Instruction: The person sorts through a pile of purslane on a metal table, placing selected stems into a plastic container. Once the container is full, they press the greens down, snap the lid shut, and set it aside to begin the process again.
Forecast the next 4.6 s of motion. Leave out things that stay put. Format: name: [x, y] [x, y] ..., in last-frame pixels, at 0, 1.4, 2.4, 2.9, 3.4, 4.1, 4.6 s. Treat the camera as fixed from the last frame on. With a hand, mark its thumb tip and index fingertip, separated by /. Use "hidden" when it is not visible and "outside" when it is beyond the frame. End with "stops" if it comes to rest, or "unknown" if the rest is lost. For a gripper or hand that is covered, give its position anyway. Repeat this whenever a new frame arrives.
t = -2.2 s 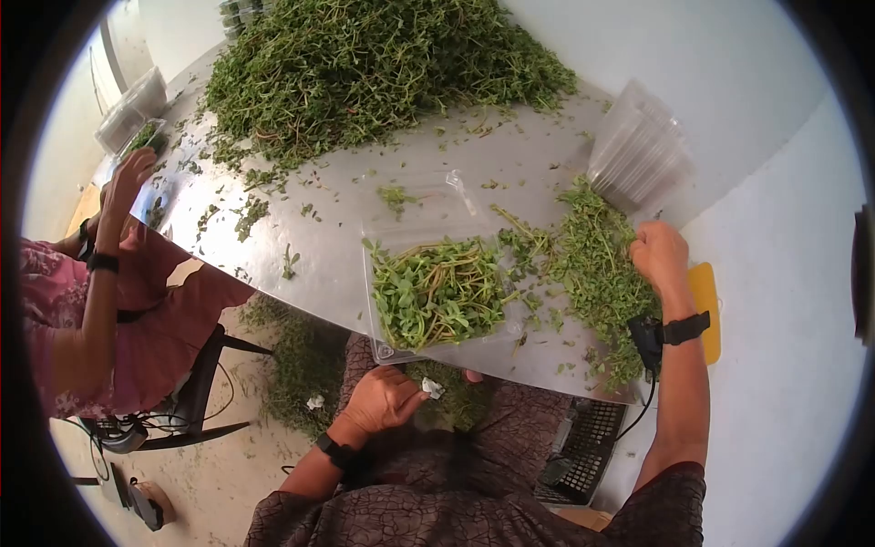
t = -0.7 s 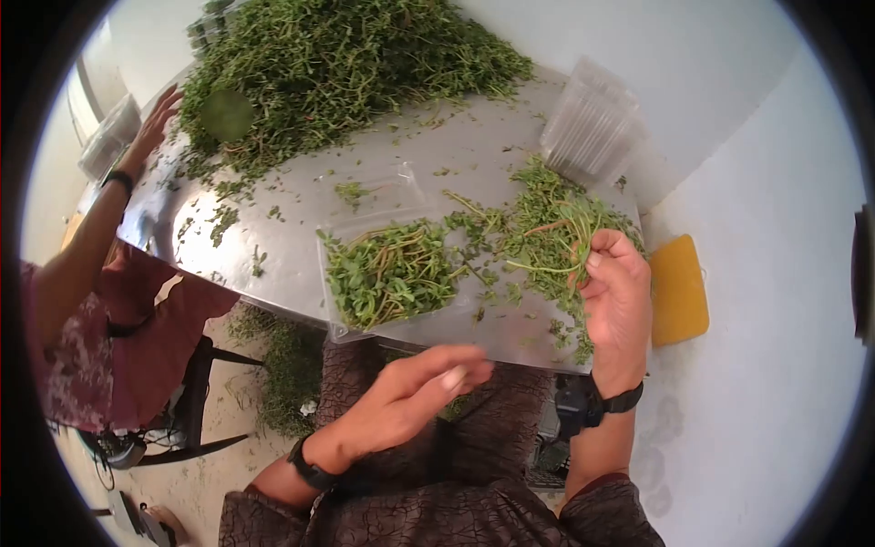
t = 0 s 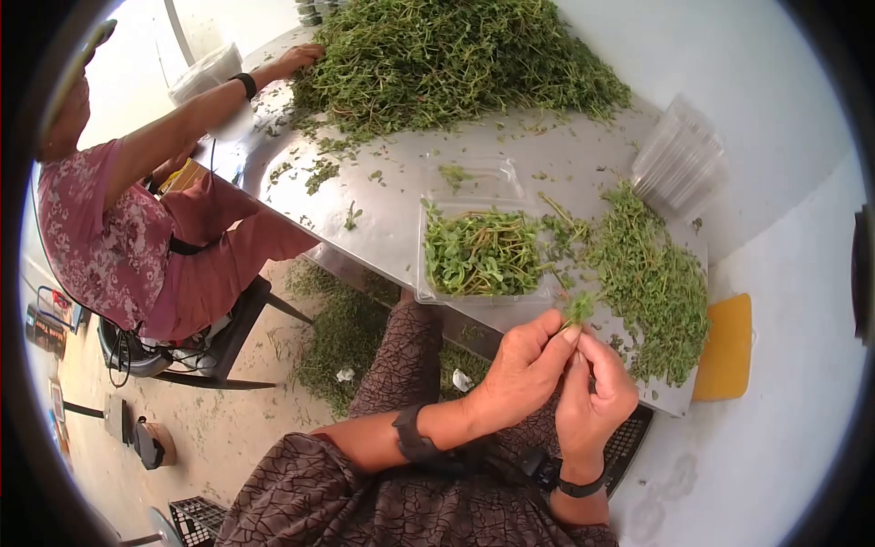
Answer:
small bunch of purslane stems: [576, 312] [494, 390] [520, 384] [574, 339] [607, 282] [510, 348] [484, 378]
left hand: [572, 330]/[582, 341] [484, 403]/[482, 393] [485, 395]/[509, 368] [544, 352]/[564, 317] [460, 292]/[479, 254] [465, 360]/[499, 314] [436, 358]/[445, 337]
right hand: [580, 350]/[578, 334] [509, 401]/[515, 382] [529, 392]/[542, 380] [588, 360]/[590, 344] [637, 305]/[635, 290] [514, 361]/[518, 340] [490, 398]/[504, 390]

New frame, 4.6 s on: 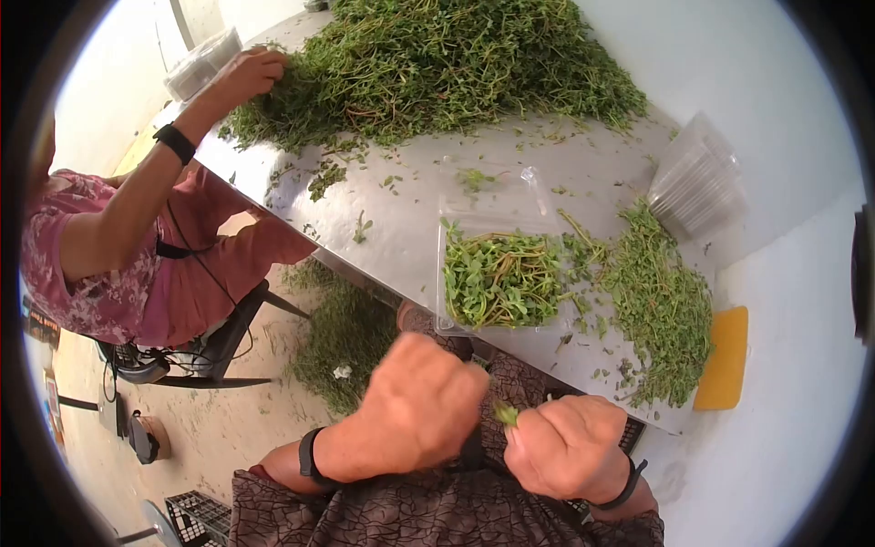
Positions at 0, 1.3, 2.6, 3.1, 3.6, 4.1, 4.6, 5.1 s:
small bunch of purslane stems: [507, 414] [615, 351] hidden hidden hidden hidden hidden hidden
left hand: [459, 392]/[470, 375] [393, 269]/[410, 226] [482, 300]/[477, 250] [485, 308]/[482, 261] [484, 302]/[481, 261] unknown
right hand: [513, 433]/[528, 427] [619, 363]/[627, 356] [611, 332]/[629, 295] [558, 330]/[575, 291] [543, 337]/[555, 304] [559, 336]/[586, 293] [544, 329]/[566, 285] [529, 339]/[550, 298]

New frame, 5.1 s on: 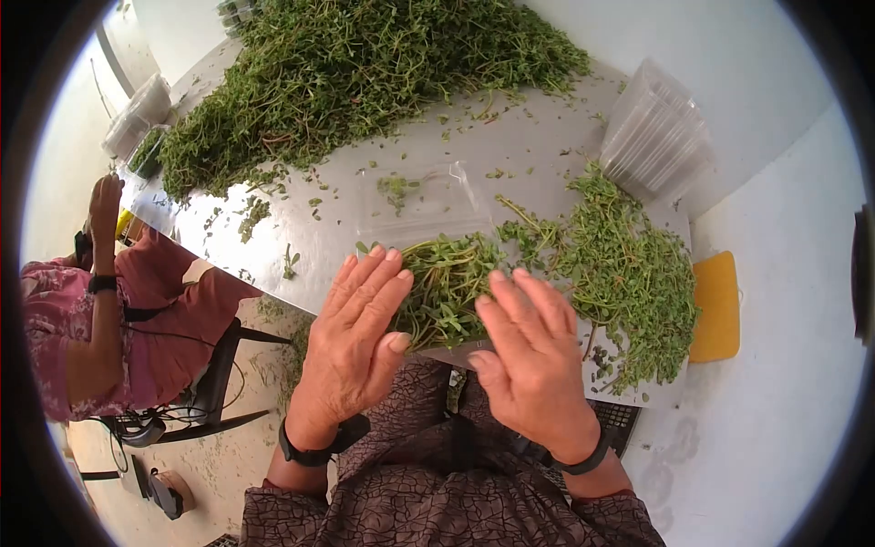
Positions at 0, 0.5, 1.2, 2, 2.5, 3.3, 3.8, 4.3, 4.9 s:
clear plastic clamshell container: [437, 286] [433, 290] [426, 309] [438, 305] [423, 300] [468, 293] [479, 315] [502, 329] [500, 339]
left hand: [406, 329]/[408, 277] [326, 241]/[325, 214] [297, 328]/[294, 259] [354, 407]/[327, 317] [371, 364]/[354, 295] [414, 353]/[367, 269] [419, 346]/[387, 267] [399, 370]/[394, 332] [403, 342]/[408, 313]
right hand: [473, 354]/[490, 305] [499, 367]/[517, 323] [512, 291]/[518, 252] [490, 350]/[512, 293] [480, 395]/[518, 307] [516, 385]/[528, 305] [490, 402]/[513, 325] [569, 399]/[561, 331] [571, 380]/[554, 337]

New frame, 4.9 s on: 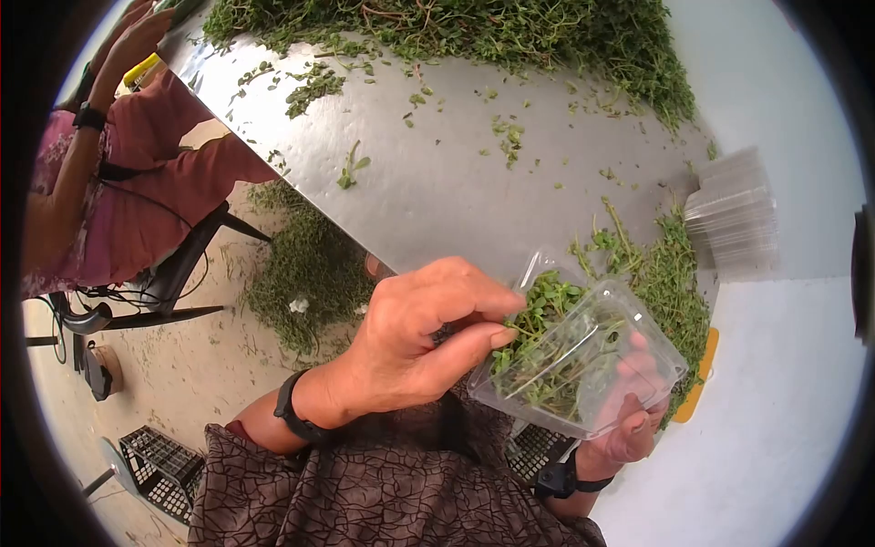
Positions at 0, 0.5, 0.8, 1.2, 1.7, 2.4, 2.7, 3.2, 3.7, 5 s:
left hand: [491, 332]/[520, 305] [529, 326]/[538, 315] [527, 296]/[530, 288] [495, 320]/[514, 304] [526, 309]/[549, 304] [521, 273]/[519, 267] [466, 350]/[497, 325] [495, 364]/[516, 333] [495, 314]/[503, 287] [544, 256]/[533, 253]
right hand: [636, 422]/[620, 370] [634, 413]/[610, 377] [635, 407]/[609, 377] [639, 402]/[610, 377] [635, 410]/[609, 381] [633, 408]/[606, 377] [636, 405]/[606, 378] [634, 407]/[607, 375] [611, 394]/[616, 362] [649, 325]/[628, 341]

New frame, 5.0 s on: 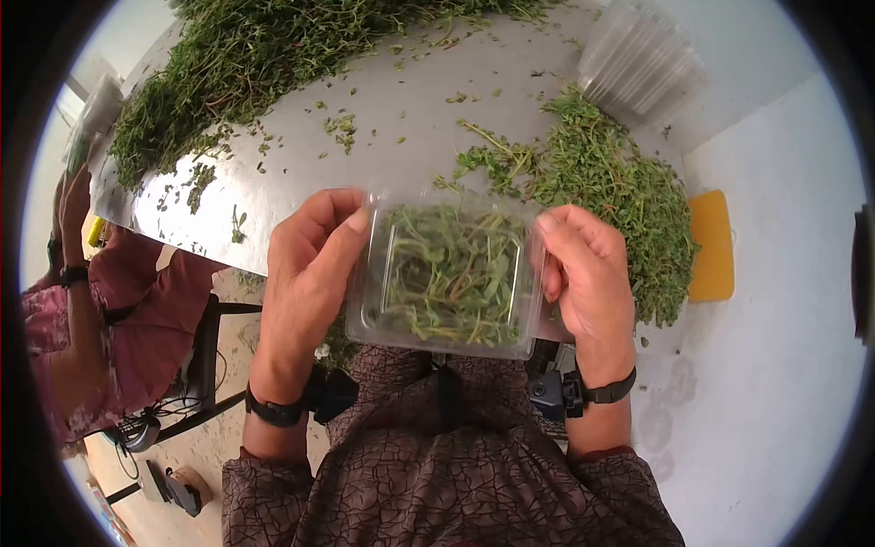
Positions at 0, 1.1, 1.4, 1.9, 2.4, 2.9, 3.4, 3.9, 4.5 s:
clear plastic clamshell container: [446, 275] [419, 450] [416, 466] [418, 468] [415, 464] [418, 471] [427, 468] [421, 474] [420, 475]
left hand: [362, 211]/[374, 212] [348, 449]/[341, 443] [354, 469]/[342, 466] [354, 469]/[344, 459] [346, 468]/[349, 461] [346, 476]/[357, 470] [354, 454]/[364, 449] [346, 471]/[382, 455] [348, 471]/[381, 452]
right hand: [544, 214]/[534, 243] [491, 437]/[509, 430] [488, 465]/[506, 454] [486, 471]/[501, 462] [510, 459]/[495, 450] [517, 462]/[496, 456] [510, 450]/[499, 444] [510, 455]/[489, 448] [506, 453]/[491, 448]

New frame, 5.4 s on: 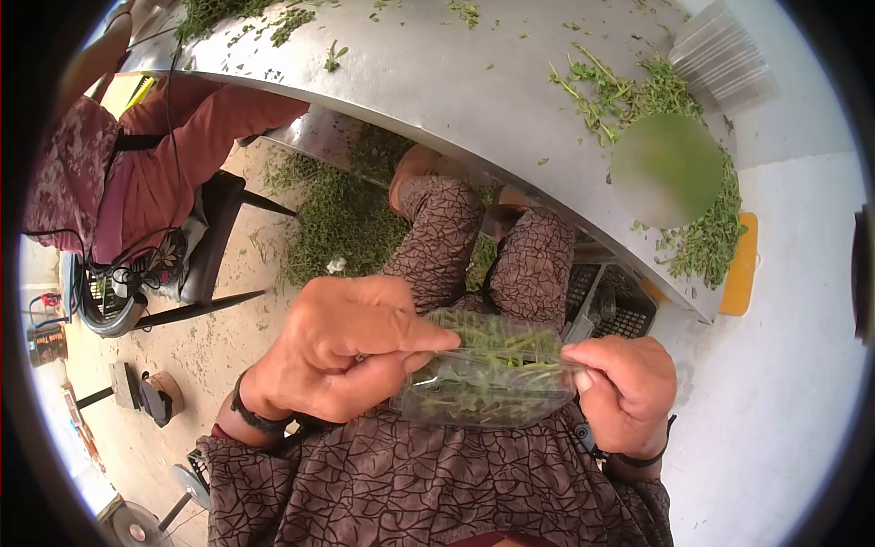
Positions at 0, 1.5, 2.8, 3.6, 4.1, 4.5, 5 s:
clear plastic clamshell container: [485, 369] [491, 364] [642, 10] outside stops
left hand: [391, 363]/[447, 343] [401, 334]/[417, 319] [412, 45]/[417, 29] [418, 59]/[421, 34] [416, 59]/[419, 29] [421, 62]/[418, 35] [420, 49]/[414, 30]
right hand: [581, 372]/[572, 353] [577, 358]/[567, 339] [673, 32]/[662, 30] outside outside outside outside

